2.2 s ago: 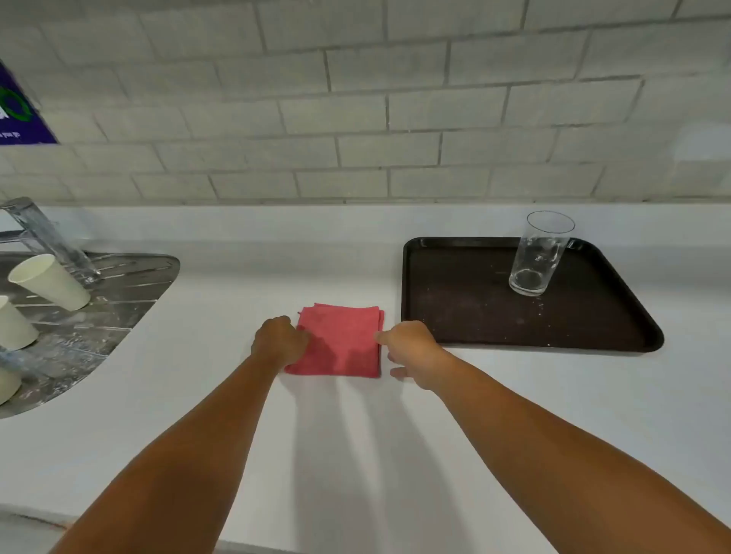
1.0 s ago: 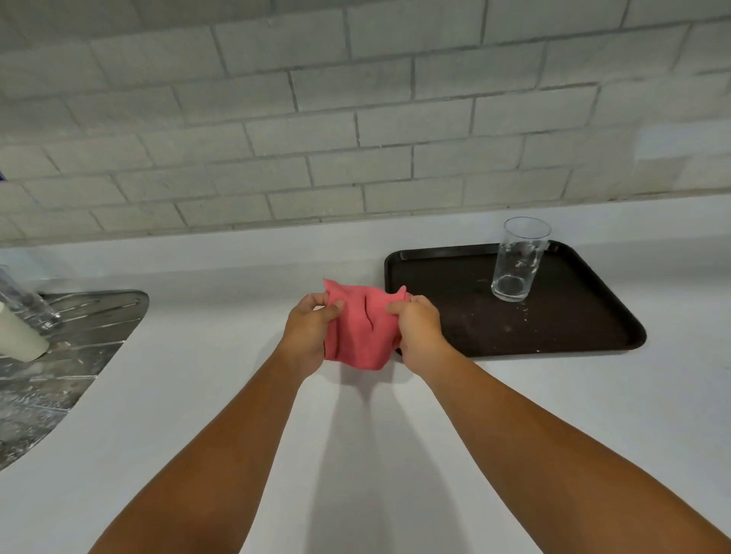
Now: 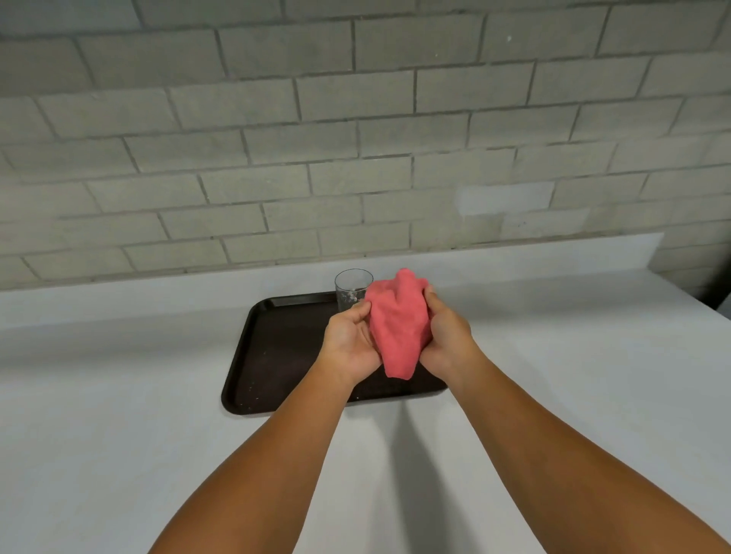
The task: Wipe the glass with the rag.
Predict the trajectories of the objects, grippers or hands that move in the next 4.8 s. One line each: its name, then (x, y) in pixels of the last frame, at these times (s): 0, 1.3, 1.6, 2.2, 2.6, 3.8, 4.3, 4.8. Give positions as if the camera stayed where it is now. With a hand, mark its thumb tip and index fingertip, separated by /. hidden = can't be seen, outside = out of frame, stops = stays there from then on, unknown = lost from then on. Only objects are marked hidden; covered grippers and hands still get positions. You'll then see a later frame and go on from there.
pink rag: (399, 321) (370, 332) (371, 331) (386, 315) (380, 297) (348, 277) (335, 267) (332, 265)
clear drinking glass: (353, 290) (353, 290) (353, 290) (356, 302) (350, 301) (338, 294) (330, 289) (329, 293)
left hand: (372, 306)/(387, 300) (355, 314)/(354, 307) (348, 313)/(335, 304) (360, 314)/(363, 291) (360, 283)/(364, 289) (317, 251)/(331, 267) (307, 238)/(328, 263) (306, 249)/(331, 269)
right hand: (420, 284)/(402, 293) (378, 296)/(383, 301) (384, 298)/(387, 301) (402, 287)/(405, 288) (395, 268)/(397, 267) (348, 262)/(361, 232) (341, 269)/(346, 229) (339, 269)/(345, 240)

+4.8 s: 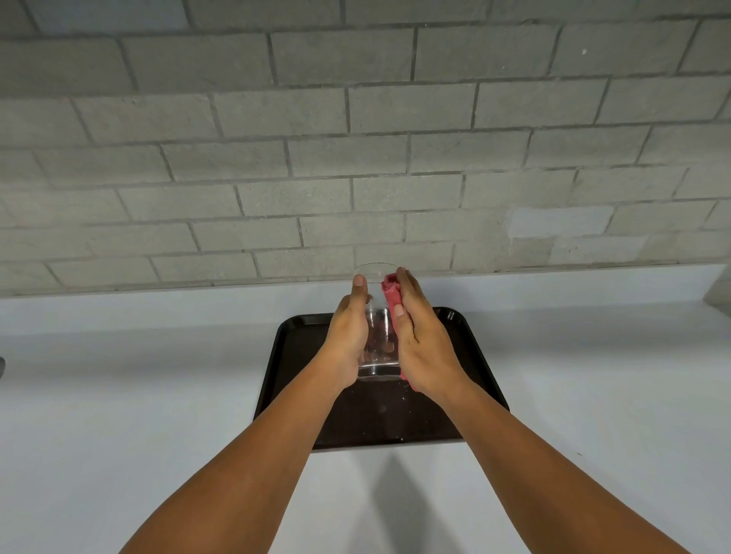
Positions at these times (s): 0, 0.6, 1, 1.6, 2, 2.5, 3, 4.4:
pink rag: (393, 299) (400, 302) (395, 312) (412, 284) (423, 303) (422, 297) (420, 295) (420, 311)
clear drinking glass: (378, 324) (384, 329) (380, 324) (399, 327) (402, 317) (406, 318) (409, 315) (399, 310)
left hand: (357, 276)/(378, 296) (363, 284)/(384, 301) (361, 275)/(386, 296) (375, 280)/(404, 302) (372, 276)/(404, 294) (379, 279)/(397, 291) (389, 283)/(399, 287) (372, 274)/(378, 266)
right hand: (397, 301)/(401, 268) (404, 291)/(406, 261) (399, 310)/(403, 275) (414, 276)/(418, 247) (431, 285)/(436, 251) (428, 291)/(437, 258) (427, 286)/(434, 253) (424, 299)/(426, 263)

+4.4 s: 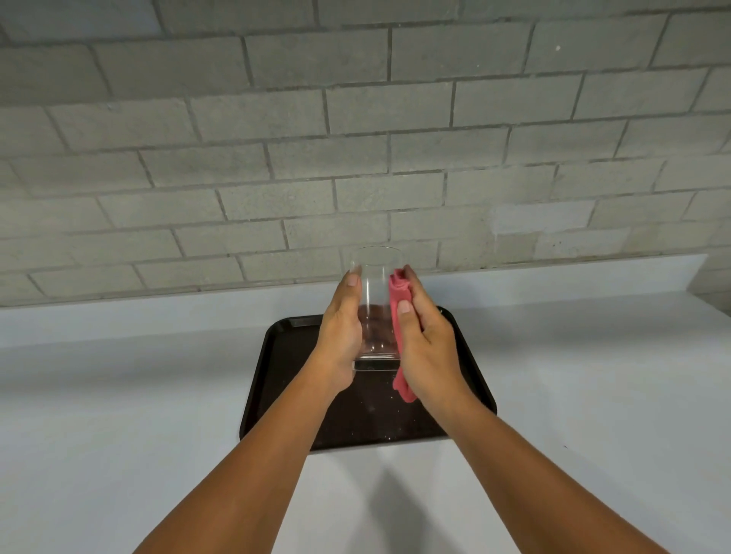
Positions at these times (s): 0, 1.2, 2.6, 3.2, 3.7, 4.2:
pink rag: (399, 311) (411, 293) (417, 302) (423, 290) (413, 298) (428, 300)
clear drinking glass: (376, 311) (391, 323) (392, 312) (404, 307) (400, 309) (410, 319)
left hand: (352, 275)/(359, 266) (374, 284)/(390, 294) (370, 278)/(395, 290) (388, 272)/(405, 286) (390, 272)/(406, 286) (396, 282)/(416, 304)
right hand: (402, 299)/(404, 263) (416, 279)/(419, 248) (423, 274)/(422, 251) (427, 281)/(437, 248) (419, 285)/(426, 252) (434, 281)/(439, 251)

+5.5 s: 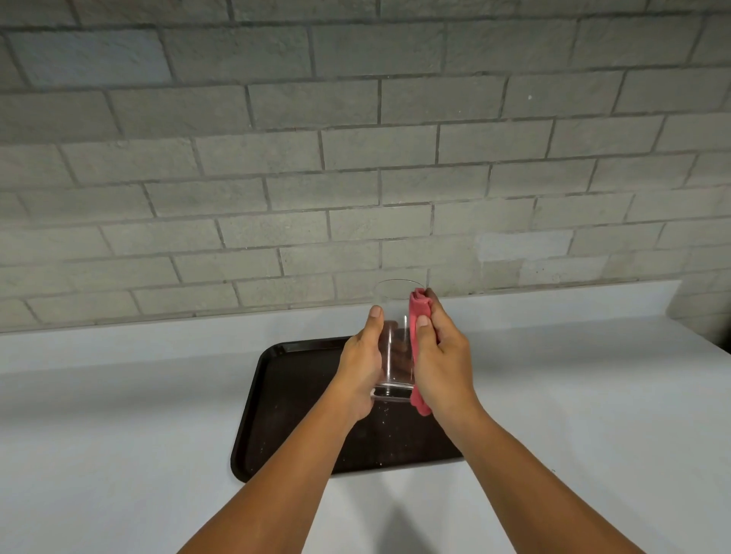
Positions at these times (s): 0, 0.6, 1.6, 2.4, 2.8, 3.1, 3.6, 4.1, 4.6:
pink rag: (416, 334) (410, 326) (401, 325) (420, 320) (409, 338) (411, 320) (398, 339) (417, 332) (386, 328)
clear drinking glass: (396, 340) (396, 343) (388, 341) (401, 338) (394, 334) (395, 331) (383, 336) (395, 349) (379, 348)
left hand: (379, 308)/(405, 332) (392, 307)/(406, 320) (376, 302)/(405, 325) (390, 305)/(401, 320) (388, 304)/(399, 322) (382, 295)/(404, 317) (373, 296)/(401, 325) (375, 311)/(392, 324) (374, 317)/(393, 328)
right hand: (425, 315)/(425, 286) (412, 319)/(422, 285) (404, 329)/(409, 291) (425, 307)/(432, 278) (416, 325)/(419, 289) (415, 310)/(420, 274) (406, 333)/(405, 295) (422, 314)/(427, 287) (393, 333)/(392, 298)

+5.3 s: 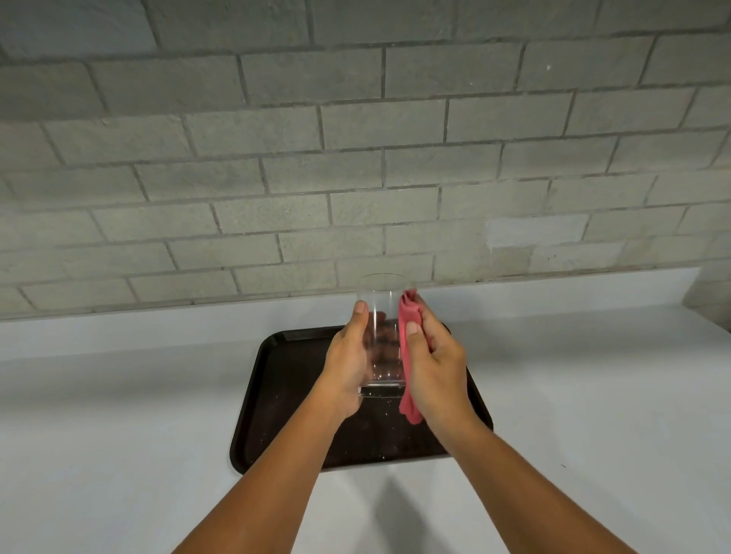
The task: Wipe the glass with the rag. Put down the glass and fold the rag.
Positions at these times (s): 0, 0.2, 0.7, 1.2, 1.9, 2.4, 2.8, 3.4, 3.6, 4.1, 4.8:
pink rag: (407, 343) (415, 330) (416, 340) (424, 367) (421, 379) (414, 387) (417, 392) (344, 414) (288, 426) (239, 434) (170, 457)
clear drinking glass: (384, 337) (388, 338) (371, 350) (364, 351) stops
left hand: (363, 305)/(393, 323) (367, 309)/(399, 330) (384, 358)/(367, 332) (380, 371)/(357, 337) (382, 376)/(363, 340) (381, 381)/(362, 346) (364, 381)/(351, 368) (323, 396)/(347, 402) (276, 412)/(285, 399) (224, 416)/(228, 406) (142, 429)/(143, 435)
right hand: (411, 320)/(407, 291) (421, 298)/(417, 277) (433, 316)/(427, 304) (442, 341)/(435, 334) (440, 352)/(432, 345) (434, 358)/(426, 354) (439, 363)/(428, 363) (360, 381)/(353, 378) (311, 387)/(304, 386) (260, 414)/(269, 384) (202, 461)/(199, 417)

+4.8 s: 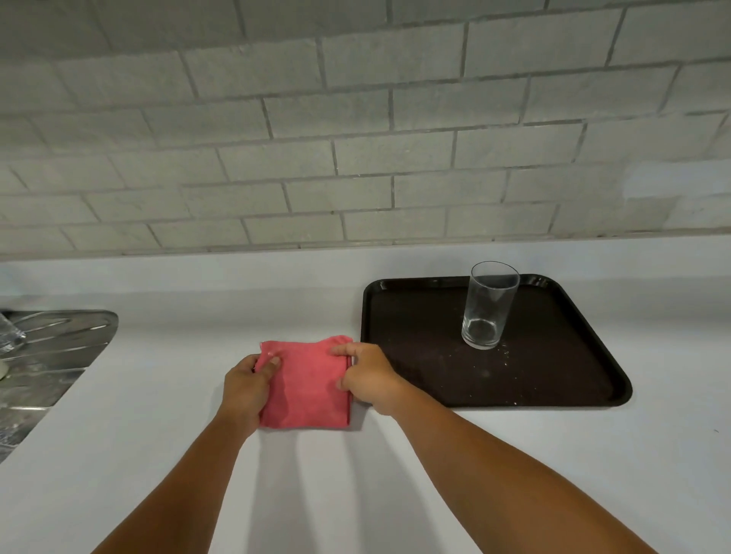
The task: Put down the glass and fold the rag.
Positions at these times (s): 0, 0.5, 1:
left hand: (277, 357)/(279, 363) (262, 361)/(259, 366) (276, 378)/(272, 355)
right hand: (339, 389)/(329, 350) (328, 382)/(321, 366) (311, 398)/(322, 360)

